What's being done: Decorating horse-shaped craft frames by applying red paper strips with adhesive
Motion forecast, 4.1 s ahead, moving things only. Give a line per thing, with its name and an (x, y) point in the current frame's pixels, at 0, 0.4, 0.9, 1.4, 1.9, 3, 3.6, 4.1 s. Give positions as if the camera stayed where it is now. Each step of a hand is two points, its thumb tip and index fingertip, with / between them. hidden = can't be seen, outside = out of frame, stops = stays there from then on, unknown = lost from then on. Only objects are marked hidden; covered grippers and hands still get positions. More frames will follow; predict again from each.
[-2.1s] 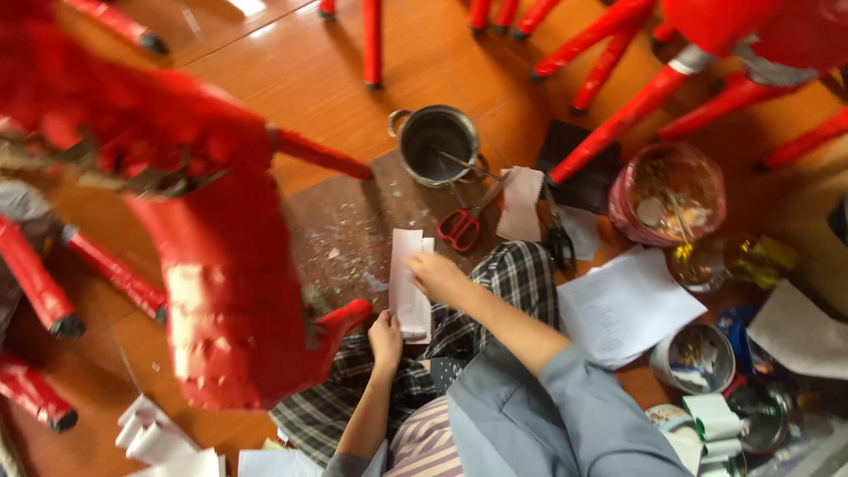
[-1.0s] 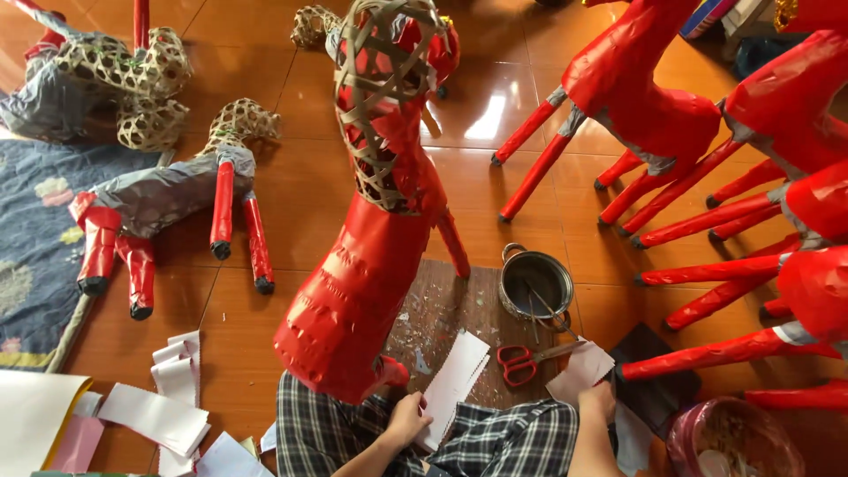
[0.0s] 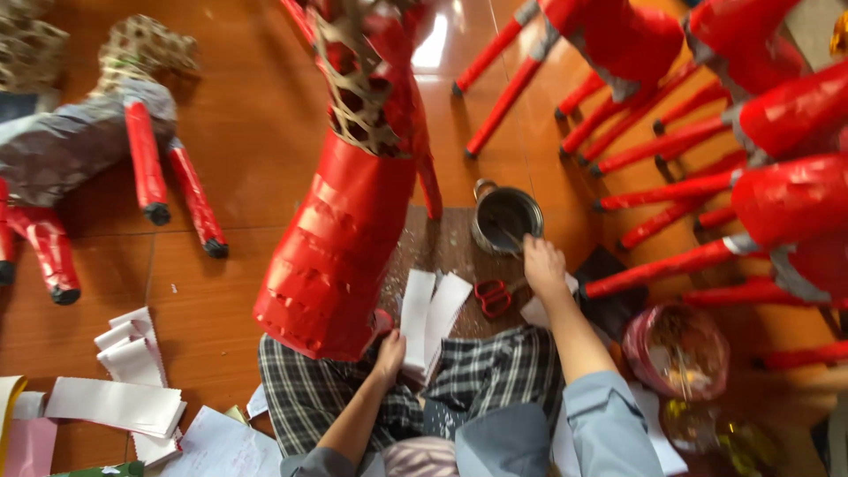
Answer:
thin glue spreading stick: (514, 242) (513, 238) (484, 250) (482, 255) (424, 304) (420, 319) (431, 301) (433, 299)
left hand: (405, 334)/(409, 331) (404, 332)/(407, 333) (410, 345)/(406, 330) (408, 338)/(396, 328) (419, 341)/(405, 334) (409, 350)/(401, 347) (411, 349)/(405, 350) (398, 367)/(414, 357)
right hand: (532, 252)/(528, 237) (523, 247)/(521, 246) (491, 281)/(493, 271) (491, 275)/(480, 272) (448, 336)/(434, 311) (449, 366)/(435, 337) (442, 335)/(435, 314) (442, 328)/(437, 310)

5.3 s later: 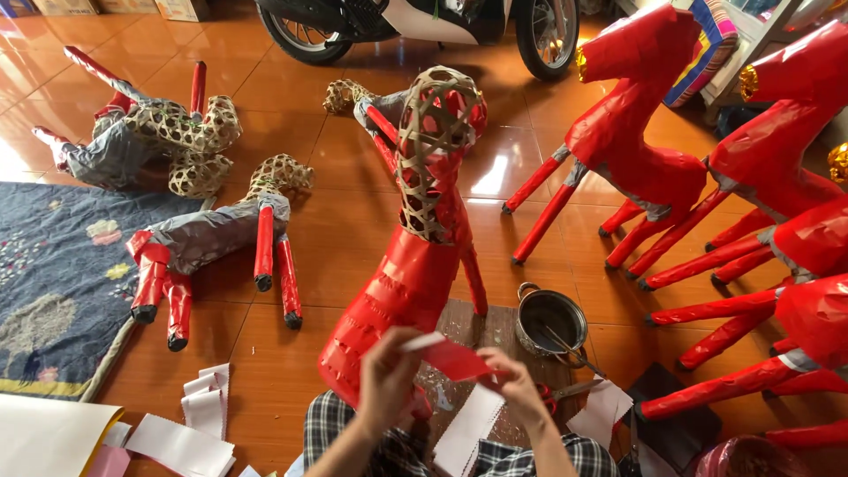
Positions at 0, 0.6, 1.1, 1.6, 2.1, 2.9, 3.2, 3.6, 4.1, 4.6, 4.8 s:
red paper strip with white back: (450, 356) (428, 232) (433, 229) (436, 232) (437, 235) (428, 228) stops
stack of long paper strips: (468, 429) (468, 429) (468, 429) (468, 429) (468, 429) (474, 407) (472, 413) (461, 414) (464, 414) (484, 406) (484, 406)
left hand: (418, 352)/(426, 340) (390, 190)/(399, 197) (407, 189)/(407, 196) (417, 187)/(424, 182) (418, 189)/(426, 182) (296, 307)/(303, 306) (241, 431)/(238, 431) outside (264, 445)/(269, 457) (410, 443)/(430, 453) (411, 439)/(430, 449)
right hand: (478, 382)/(476, 374) (468, 226)/(467, 230) (475, 238)/(479, 250) (470, 236)/(473, 244) (477, 245)/(473, 214) (475, 405)/(471, 401) (477, 436)/(476, 418) (467, 445)/(468, 429) (476, 439)/(478, 423) (602, 429)/(600, 430) (596, 415)/(613, 431)

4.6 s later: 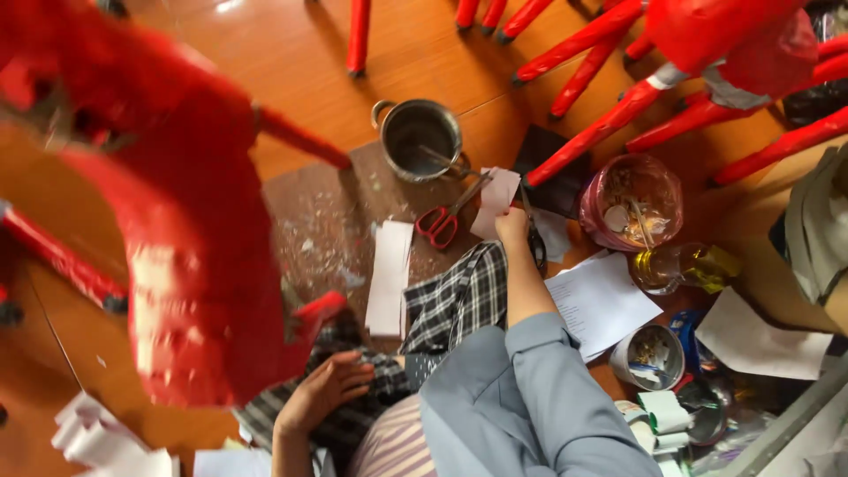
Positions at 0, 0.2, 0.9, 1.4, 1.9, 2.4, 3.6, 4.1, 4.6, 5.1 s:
thin glue spreading stick: (450, 163) (450, 163) (450, 163) (450, 163) (450, 163) (450, 163) (414, 190) (381, 273) (392, 307) (395, 315)
red paper strip with white back: hidden hidden hidden hidden hidden (420, 254) (365, 278) (369, 285) (377, 284) (368, 291)
bunch of short paper strips: (496, 201) (494, 201) (497, 199) (524, 204) (394, 268) (406, 287) (410, 264) stops
left hand: (331, 366)/(357, 356) (330, 358)/(356, 350) (331, 373)/(358, 343) (353, 334)/(363, 329) (397, 321)/(404, 295) (401, 284)/(402, 268) (378, 292)/(367, 287) (375, 292)/(361, 289) (381, 293)/(378, 292) (369, 305)/(365, 308)
right hand: (501, 218)/(499, 219) (492, 208)/(510, 213) (486, 200)/(523, 214) (514, 207)/(535, 199) (410, 302)/(415, 303) (474, 237)/(469, 231) (419, 209)/(411, 206) (415, 292)/(394, 282) (426, 329)/(410, 319) (422, 350)/(407, 320)

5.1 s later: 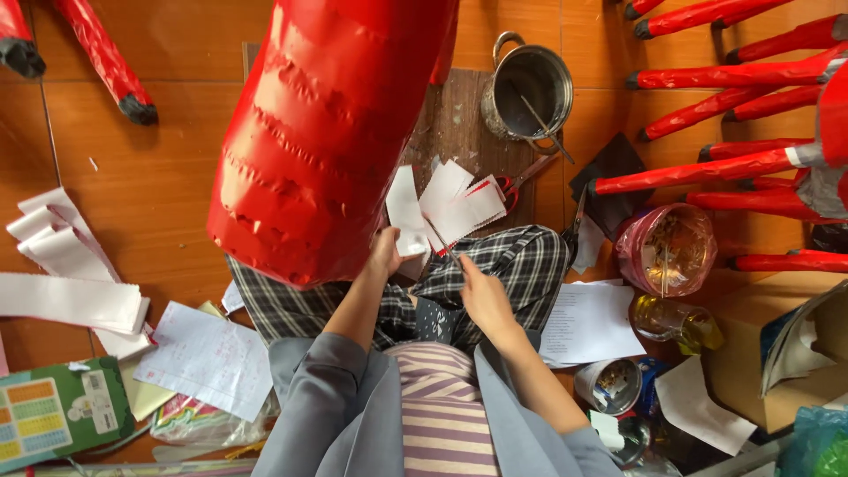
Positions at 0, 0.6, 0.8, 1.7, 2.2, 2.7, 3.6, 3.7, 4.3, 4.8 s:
thin glue spreading stick: (444, 248) (432, 209) (434, 212) (493, 248) (512, 247) hidden hidden hidden (595, 131) (595, 131)
red paper strip with white back: (405, 212) (403, 211) (403, 212) (414, 132) (417, 134) (483, 178) outside outside outside outside
left hand: (403, 226)/(392, 227) (399, 229)/(389, 230) (402, 227)/(393, 229) (416, 170)/(423, 164) (418, 169)/(424, 168) (455, 199)/(469, 186) outside outside outside outside
right hand: (464, 290)/(458, 257) (450, 242)/(438, 216) (455, 250)/(443, 228) (498, 265)/(498, 254) (510, 262)/(513, 251) (512, 230)/(504, 226) outside outside outside outside

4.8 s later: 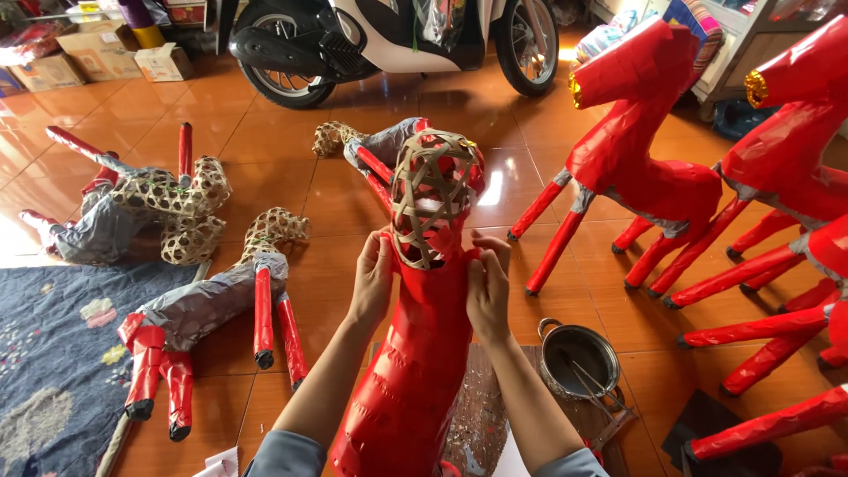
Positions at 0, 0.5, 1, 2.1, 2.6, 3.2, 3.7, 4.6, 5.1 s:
thin glue spreading stick: (594, 394) (594, 394) (594, 394) (594, 394) (594, 394) (594, 394) (594, 394) (581, 372) (557, 388)
red paper strip with white back: hidden hidden hidden hidden hidden hidden (546, 457) outside (494, 462)
bunch of short paper strips: (549, 470) (549, 470) (549, 470) (549, 470) (549, 470) (555, 457) (557, 453) (547, 463) (547, 463)
left hand: (384, 235)/(399, 234) (386, 229)/(398, 237) (389, 229)/(404, 224) (384, 220)/(410, 233) (324, 333)/(340, 301) outside outside outside/(489, 473) (490, 471)/(485, 464)
right hand: (477, 257)/(471, 273) (467, 254)/(460, 268) (457, 253)/(448, 233) (467, 245)/(453, 231) (523, 414)/(521, 407) outside outside (584, 416)/(585, 392) (559, 420)/(549, 415)

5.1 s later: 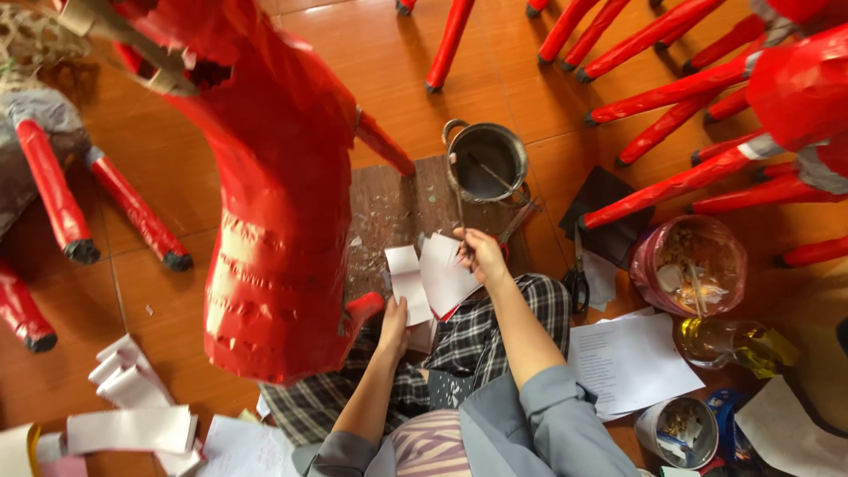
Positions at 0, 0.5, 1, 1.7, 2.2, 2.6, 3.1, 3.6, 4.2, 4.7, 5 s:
thin glue spreading stick: (460, 212) (429, 294) (415, 308) (421, 304) (407, 286) (426, 284) (488, 192) (526, 209) hidden hidden hidden
red paper strip with white back: (408, 284) (407, 288) (399, 290) (405, 293) (403, 293) (403, 293) (407, 291) (424, 299) (356, 258) (209, 74) (199, 30)
left hand: (404, 293)/(400, 286) (397, 300)/(396, 297) (404, 302)/(394, 300) (402, 311)/(398, 311) (401, 311)/(396, 311) (404, 313)/(397, 309) (402, 297)/(409, 289) (419, 307)/(414, 290) (291, 316)/(288, 307) (45, 36)/(77, 24) outside
right hand: (466, 233)/(456, 230) (453, 318)/(444, 303) (447, 335)/(439, 323) (454, 345)/(441, 319) (436, 315)/(423, 295) (453, 316)/(439, 300) (473, 195)/(488, 204) (429, 313)/(433, 311) (399, 224)/(387, 221) (275, 42)/(273, 40) outside/(248, 12)

